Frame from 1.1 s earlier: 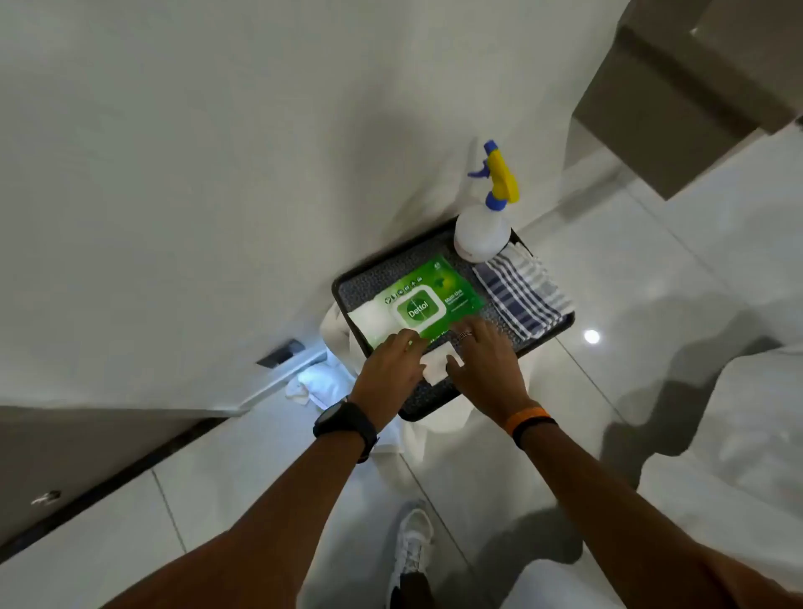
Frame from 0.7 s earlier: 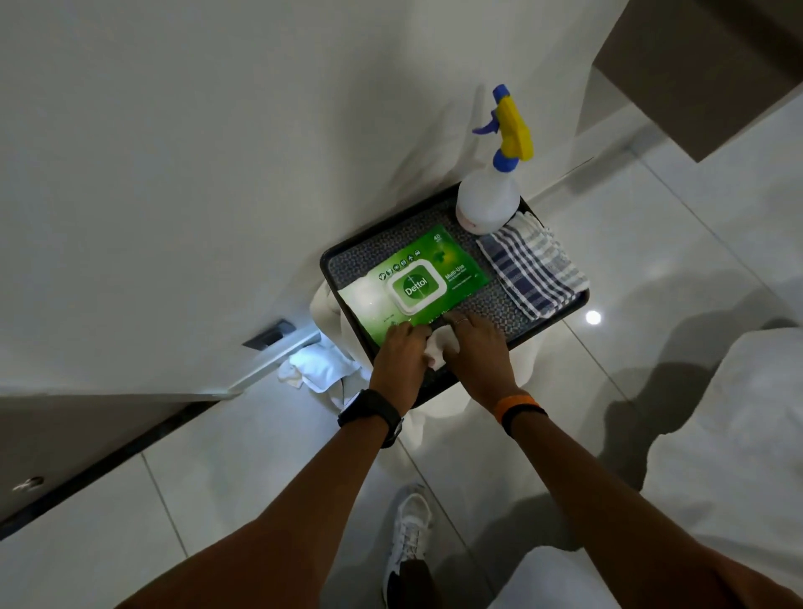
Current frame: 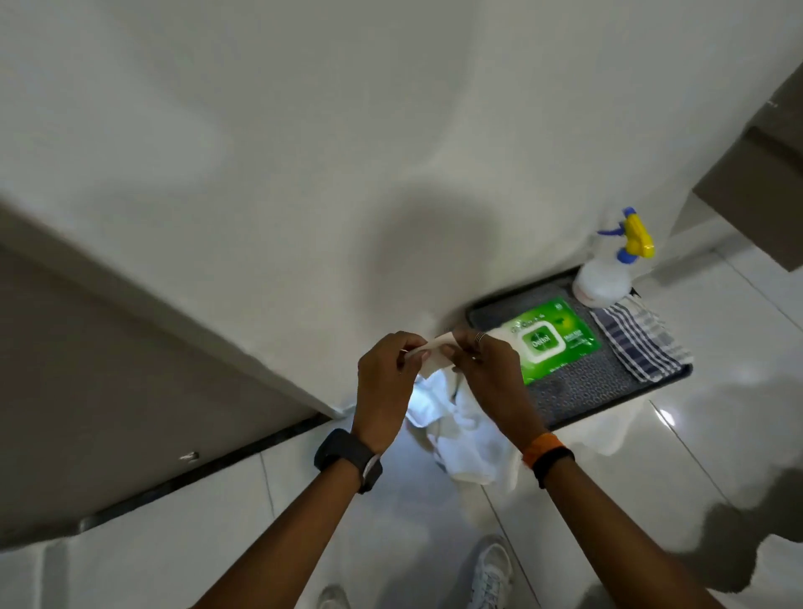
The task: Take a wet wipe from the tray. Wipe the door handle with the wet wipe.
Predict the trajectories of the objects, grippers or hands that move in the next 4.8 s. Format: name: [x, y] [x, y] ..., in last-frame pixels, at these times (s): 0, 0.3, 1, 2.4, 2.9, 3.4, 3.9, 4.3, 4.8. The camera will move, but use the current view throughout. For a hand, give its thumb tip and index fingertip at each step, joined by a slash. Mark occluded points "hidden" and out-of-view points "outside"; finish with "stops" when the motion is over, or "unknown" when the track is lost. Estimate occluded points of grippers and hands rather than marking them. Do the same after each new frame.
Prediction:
folded white wet wipe: [435, 352] [185, 357] outside outside outside outside outside outside outside
left hand: [408, 352]/[413, 354] [171, 360]/[173, 351] unknown
right hand: [442, 350]/[433, 350] [212, 347]/[199, 335] outside outside outside outside outside outside outside

